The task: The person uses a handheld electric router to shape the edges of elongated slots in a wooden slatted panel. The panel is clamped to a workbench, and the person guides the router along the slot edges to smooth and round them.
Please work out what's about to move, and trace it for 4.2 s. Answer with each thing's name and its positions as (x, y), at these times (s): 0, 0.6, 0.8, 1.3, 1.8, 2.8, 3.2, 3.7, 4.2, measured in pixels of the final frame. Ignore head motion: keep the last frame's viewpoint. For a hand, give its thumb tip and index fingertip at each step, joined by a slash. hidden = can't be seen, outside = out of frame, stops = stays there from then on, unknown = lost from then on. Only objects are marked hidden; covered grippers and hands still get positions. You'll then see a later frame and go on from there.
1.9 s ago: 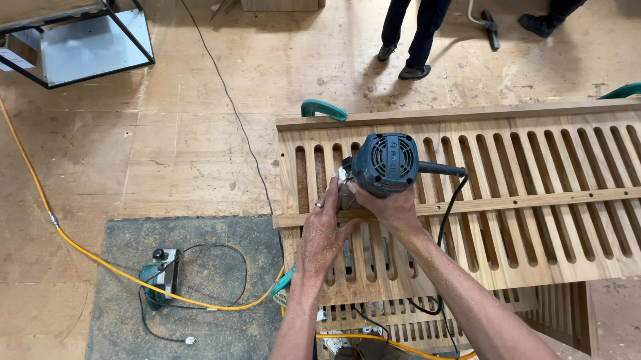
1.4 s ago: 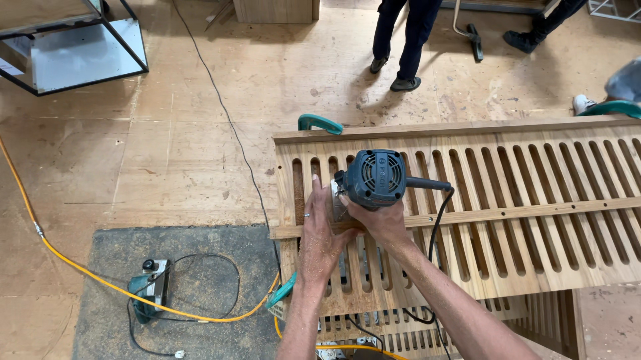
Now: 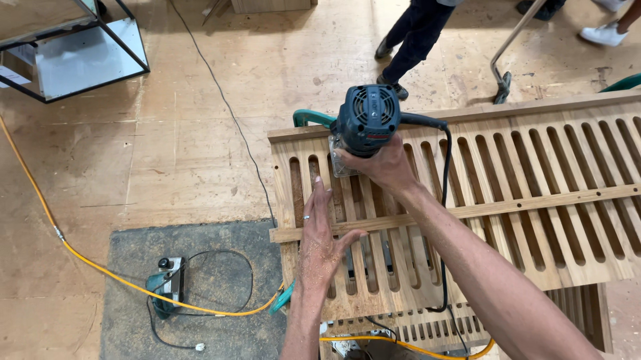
blue Bosch trim router: (363, 126) (366, 159) (369, 169) (370, 181) (364, 157) (366, 153) (369, 142) (361, 123) (356, 118)
left hand: (370, 232)/(317, 178) (367, 234)/(320, 178) (366, 233)/(321, 177) (363, 232)/(323, 177) (365, 222)/(328, 179) (346, 197)/(342, 179) (347, 193)/(340, 173) (342, 189)/(332, 167) (341, 186)/(332, 163)
right hand: (332, 157)/(356, 128) (335, 184)/(361, 154) (336, 193)/(361, 165) (339, 208)/(363, 177) (325, 183)/(353, 149) (330, 178)/(354, 148) (332, 173)/(358, 144) (332, 155)/(352, 131) (330, 139)/(338, 120)

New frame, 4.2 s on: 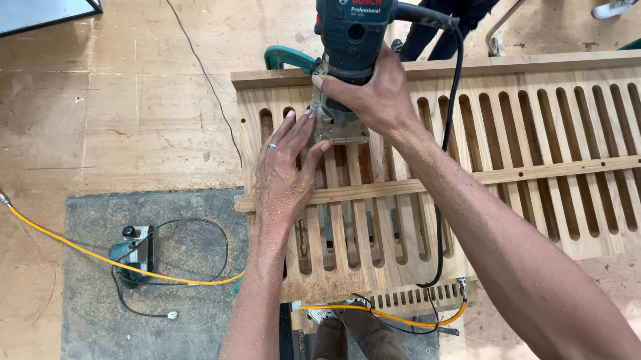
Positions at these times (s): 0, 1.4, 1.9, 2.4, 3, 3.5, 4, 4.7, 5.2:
blue Bosch trim router: (351, 52) (378, 57) (385, 69) (390, 83) (395, 107) (403, 114) (402, 116) (401, 101) (398, 94)
left hand: (327, 142)/(316, 115) (339, 156)/(340, 128) (349, 159)/(341, 133) (358, 166)/(342, 139) (359, 171)/(343, 141) (356, 171)/(342, 143) (356, 167)/(342, 141) (353, 164)/(343, 136) (352, 163)/(344, 135)
right hand: (316, 78)/(327, 55) (346, 82)/(357, 66) (347, 100)/(368, 77) (351, 119)/(375, 94) (351, 135)/(385, 98) (351, 143)/(389, 101) (348, 139)/(379, 105) (348, 125)/(384, 88) (359, 118)/(400, 75)

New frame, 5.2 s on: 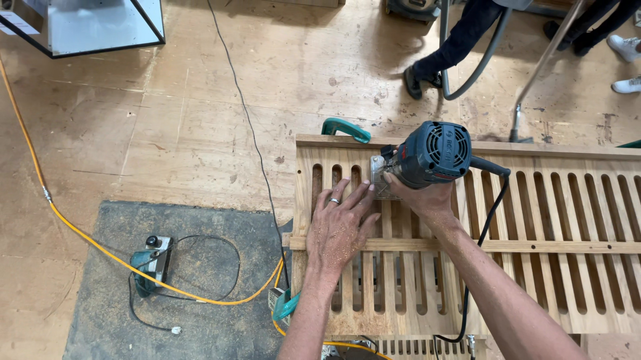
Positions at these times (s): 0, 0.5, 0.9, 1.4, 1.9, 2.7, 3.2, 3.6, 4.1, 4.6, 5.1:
blue Bosch trim router: (424, 159) (424, 152) (423, 149) (420, 148) (420, 148) (422, 151) (422, 162) (422, 173) (421, 185) (420, 192) (416, 176)
left hand: (379, 216)/(375, 190) (378, 213)/(374, 190) (377, 213)/(374, 187) (370, 215)/(373, 184) (369, 214)/(372, 188) (368, 214)/(372, 188) (368, 212)/(372, 188) (367, 212)/(370, 187) (369, 207)/(372, 186) (369, 207)/(371, 190) (415, 250)/(408, 246)
right hand: (388, 174)/(426, 144) (386, 168)/(431, 136) (382, 169)/(424, 138) (378, 166)/(419, 134) (374, 167)/(418, 138) (378, 168)/(420, 142) (380, 179)/(423, 148) (374, 188)/(412, 158) (368, 198)/(398, 174) (368, 213)/(395, 178) (386, 194)/(404, 167)

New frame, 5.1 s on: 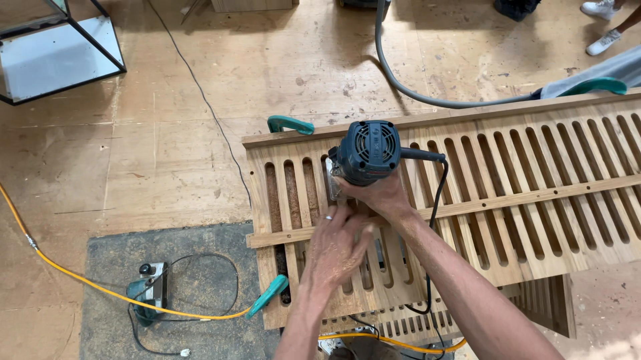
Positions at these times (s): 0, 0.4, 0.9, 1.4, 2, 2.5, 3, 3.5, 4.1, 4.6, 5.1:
blue Bosch trim router: (363, 158) (361, 156) (368, 168) (369, 173) (371, 178) (369, 179) (368, 179) (368, 177) (363, 159) (359, 147) (358, 139)
left hand: (370, 229)/(366, 226) (329, 218)/(314, 202) (355, 234)/(336, 191) (353, 234)/(339, 198) (351, 232)/(338, 204) (352, 234)/(330, 188) (353, 232)/(323, 175) (358, 230)/(329, 186) (357, 232)/(330, 189) stops
right hand: (336, 180)/(351, 152) (337, 177)/(349, 152) (331, 192)/(353, 161) (328, 195)/(347, 162) (337, 201)/(352, 173) (335, 200)/(346, 173) (335, 202)/(347, 178) (334, 205)/(348, 175) (320, 179)/(346, 155) (319, 168)/(349, 141) (323, 160)/(352, 126)

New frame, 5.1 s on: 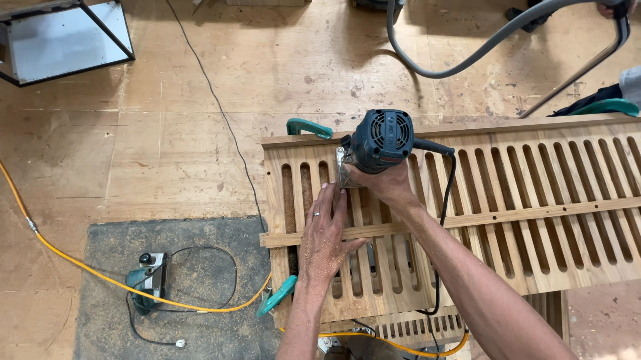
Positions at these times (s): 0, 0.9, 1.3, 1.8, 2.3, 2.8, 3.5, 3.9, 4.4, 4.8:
blue Bosch trim router: (376, 146) (371, 138) (370, 139) (368, 153) (372, 163) (373, 173) (372, 179) (371, 161) (368, 141) (363, 138)
left hand: (366, 240)/(345, 193) (349, 179)/(344, 160) (351, 182)/(344, 162) (352, 193)/(344, 172) (354, 199)/(347, 180) (347, 203)/(348, 193) (347, 209)/(345, 198) (350, 194)/(351, 180) (348, 177)/(344, 160) (341, 174)/(336, 163)
right hand: (340, 165)/(369, 132) (337, 168)/(360, 137) (341, 167)/(357, 143) (342, 175)/(359, 150) (344, 185)/(363, 158) (349, 195)/(365, 170) (348, 201)/(358, 186) (346, 182)/(359, 166) (344, 161)/(356, 144) (336, 161)/(353, 143)

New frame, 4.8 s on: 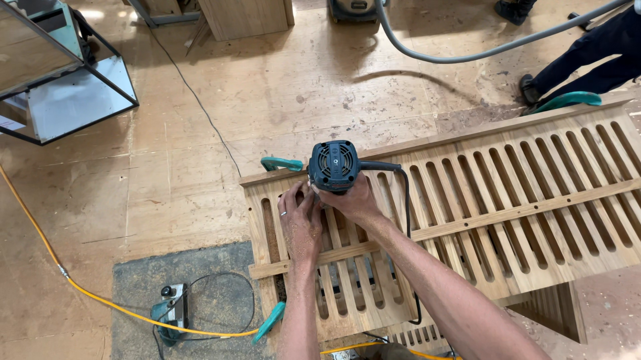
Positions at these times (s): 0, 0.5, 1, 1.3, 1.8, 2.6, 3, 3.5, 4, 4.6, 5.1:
blue Bosch trim router: (333, 169) (343, 164) (344, 169) (344, 182) (348, 202) (350, 209) (352, 194) (345, 171) (336, 158) (331, 147) (352, 154)
left hand: (321, 202)/(316, 192) (325, 199)/(319, 184) (328, 208)/(321, 189) (330, 218)/(324, 200) (335, 238)/(328, 220) (342, 261)/(328, 228) (336, 239)/(326, 214) (338, 223)/(325, 201) (334, 219)/(320, 198) (327, 212)/(319, 194) (348, 217)/(337, 203)
right hand: (310, 194)/(324, 174) (320, 183)/(337, 162) (321, 192)/(336, 166) (324, 206)/(337, 178) (328, 229)/(337, 203) (329, 230)/(340, 209) (323, 217)/(349, 185) (323, 198)/(342, 170) (315, 178)/(328, 157) (314, 159)/(320, 148) (336, 163)/(340, 155)

